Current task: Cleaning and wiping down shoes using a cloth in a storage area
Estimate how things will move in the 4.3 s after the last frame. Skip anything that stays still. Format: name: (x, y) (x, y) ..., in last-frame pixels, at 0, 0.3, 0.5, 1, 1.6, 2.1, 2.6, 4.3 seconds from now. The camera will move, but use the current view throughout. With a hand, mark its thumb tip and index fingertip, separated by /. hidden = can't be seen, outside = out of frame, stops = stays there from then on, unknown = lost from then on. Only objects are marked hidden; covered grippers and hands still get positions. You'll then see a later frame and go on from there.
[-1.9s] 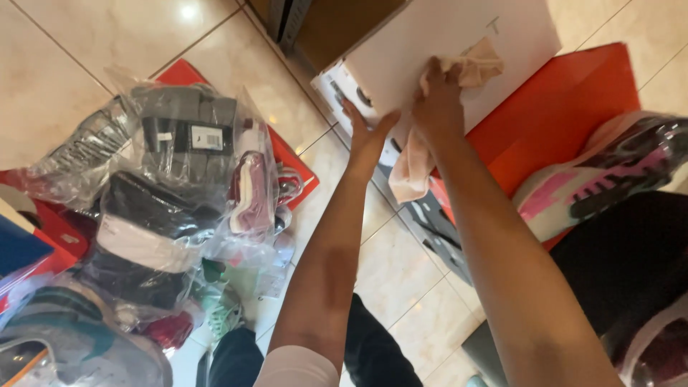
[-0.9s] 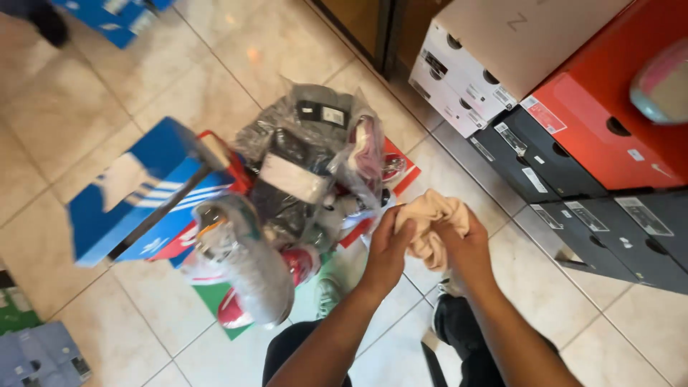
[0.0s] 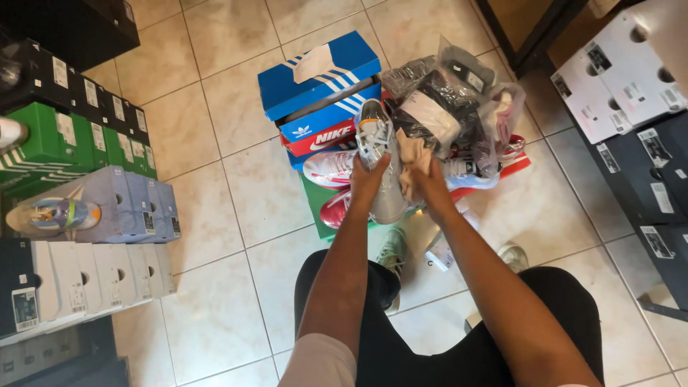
peach cleaning cloth: (413, 159) (416, 159) (475, 154) outside outside outside (630, 223) outside
plastic-wrapped grey sneaker with teal and orange swooshes: (378, 159) (385, 165) (414, 154) (546, 215) (589, 223) (525, 261) (513, 215) (555, 258)
left hand: (395, 155)/(363, 152) (402, 157)/(374, 151) (440, 149)/(404, 140) (562, 182)/(569, 172) (613, 176)/(641, 197) (561, 204)/(591, 216) (581, 168)/(616, 186) (645, 336)/(609, 231)
right hand: (409, 168)/(415, 155) (403, 177)/(416, 151) (462, 172)/(480, 147) (656, 224)/(650, 243) outside outside (609, 282)/(626, 253) outside

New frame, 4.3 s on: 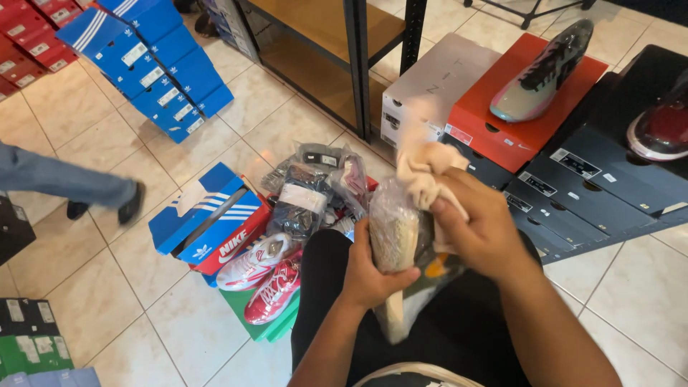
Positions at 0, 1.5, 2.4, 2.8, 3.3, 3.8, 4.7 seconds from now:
peach cleaning cloth: (426, 167) (396, 168) (404, 240) (366, 241) (398, 191) (397, 181) (419, 192)
plastic-wrapped grey sneaker with teal and orange swooshes: (403, 253) (403, 248) (385, 211) (347, 192) (380, 254) (383, 253) (395, 253)
left hand: (417, 272)/(378, 216) (408, 274)/(373, 216) (372, 244)/(379, 234) (327, 238)/(343, 217) (357, 238)/(352, 205) (371, 249)/(366, 203) (374, 272)/(359, 207)
right hand: (432, 209)/(421, 195) (413, 189)/(421, 200) (444, 273)/(439, 218) (410, 303)/(399, 247) (428, 261)/(442, 193) (425, 213)/(403, 174) (429, 196)/(403, 188)

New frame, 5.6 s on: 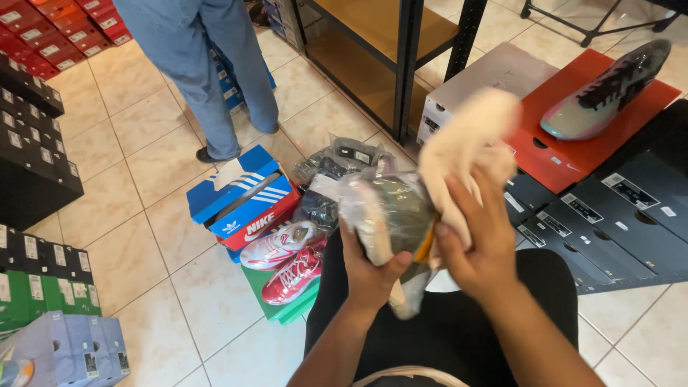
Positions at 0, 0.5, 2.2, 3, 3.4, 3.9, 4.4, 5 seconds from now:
peach cleaning cloth: (464, 156) (425, 276) (479, 252) (529, 233) (397, 260) (467, 208) (428, 292) (433, 259)
plastic-wrapped grey sneaker with teal and orange swooshes: (392, 231) (352, 220) (431, 249) (428, 270) (422, 226) (426, 293) (362, 213) (370, 217)
left hand: (414, 257)/(350, 199) (354, 258)/(326, 229) (391, 227)/(433, 229) (394, 217)/(413, 212) (362, 207)/(363, 200) (385, 212)/(362, 198) (322, 240)/(347, 206) (335, 247)/(337, 216)
right hand: (440, 228)/(459, 182) (390, 305)/(388, 282) (452, 296)/(467, 273) (527, 236)/(523, 220) (417, 317)/(395, 282) (455, 280)/(444, 236) (410, 348)/(432, 292) (451, 246)/(414, 232)

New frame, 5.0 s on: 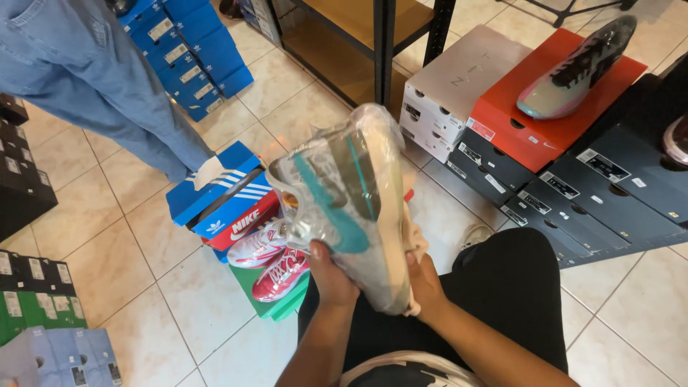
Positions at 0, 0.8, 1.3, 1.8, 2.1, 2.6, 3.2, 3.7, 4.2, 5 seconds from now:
peach cleaning cloth: (414, 247) (455, 203) (562, 230) (457, 212) (614, 220) (562, 236) (422, 228) (429, 220) (448, 220) (425, 226)
plastic-wrapped grey sneaker with teal and orange swooshes: (349, 210) (402, 221) (397, 224) (405, 237) (411, 235) (404, 231) (366, 210) (380, 205) (407, 196) (356, 186)
left hand: (316, 242)/(318, 212) (369, 209)/(377, 195) (358, 209)/(405, 204) (366, 220)/(406, 212) (364, 228)/(403, 212) (359, 233)/(393, 208) (349, 241)/(360, 213) (365, 222)/(350, 182) (367, 209)/(359, 181) (352, 203)/(338, 187)
right hand: (430, 233)/(395, 222) (446, 208)/(444, 197) (605, 231)/(573, 195) (513, 203)/(499, 176) (653, 94)/(650, 108) (616, 202)/(627, 239) (410, 279)/(405, 240) (427, 228)/(428, 204) (447, 237)/(438, 190) (404, 272)/(401, 245)

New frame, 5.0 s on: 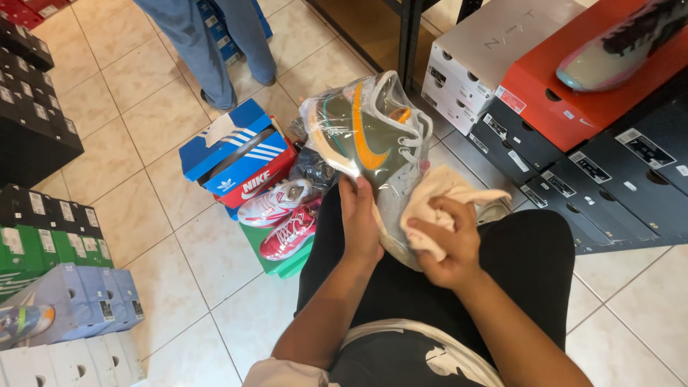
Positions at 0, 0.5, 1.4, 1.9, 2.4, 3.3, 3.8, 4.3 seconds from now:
peach cleaning cloth: (441, 204) (448, 106) (463, 180) (453, 147) (513, 132) (426, 205) (432, 139) hidden
plastic-wrapped grey sneaker with teal and orange swooshes: (371, 156) (374, 177) (416, 170) (395, 171) (426, 194) (412, 41) (479, 0) (519, 15)
left hand: (365, 174)/(352, 156) (386, 203)/(370, 168) (405, 204)/(357, 139) (359, 169)/(382, 163) (386, 189)/(403, 180) (375, 72)/(378, 67) (484, 30)/outside (521, 38)/outside
right hand: (414, 250)/(413, 222) (415, 174)/(393, 137) (469, 163)/(459, 146) (430, 186)/(440, 153) (490, 187)/(497, 152) (424, 187)/(412, 185) (440, 127)/(441, 117) (428, 139)/(425, 131)

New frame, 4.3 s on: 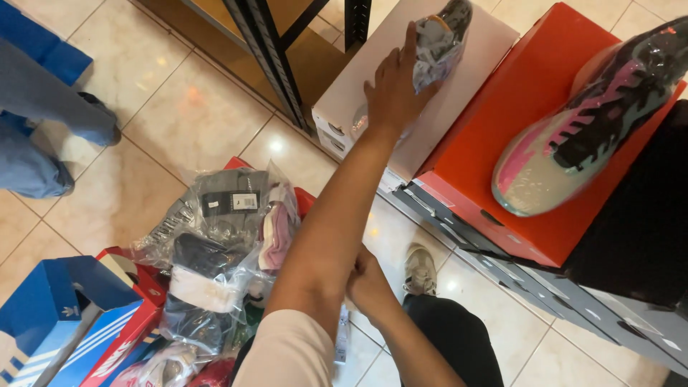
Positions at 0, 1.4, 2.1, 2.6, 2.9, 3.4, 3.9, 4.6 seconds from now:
peach cleaning cloth: hidden (346, 259) (362, 298) (372, 331) (400, 280) (345, 272) (346, 300) (398, 272)
plastic-wrapped grey sneaker with teal and orange swooshes: (430, 59) (430, 67) (387, 196) stops
plastic-wrapped white sneaker: (342, 335) (342, 335) (342, 335) (342, 335) (342, 335) (318, 268) (338, 278) (368, 258)
left hand: (438, 84)/(407, 29) (390, 135)/(370, 82) (358, 320)/(352, 295) (275, 355)/(266, 327) (296, 307)/(293, 296) (333, 277)/(318, 272) (331, 271)/(326, 281) (378, 268)/(356, 246)
right hand: (340, 270)/(333, 261) (340, 266)/(330, 242) (377, 274)/(368, 258) (369, 327)/(374, 303) (404, 276)/(410, 255) (343, 270)/(350, 261) (336, 290)/(344, 274) (391, 269)/(401, 249)

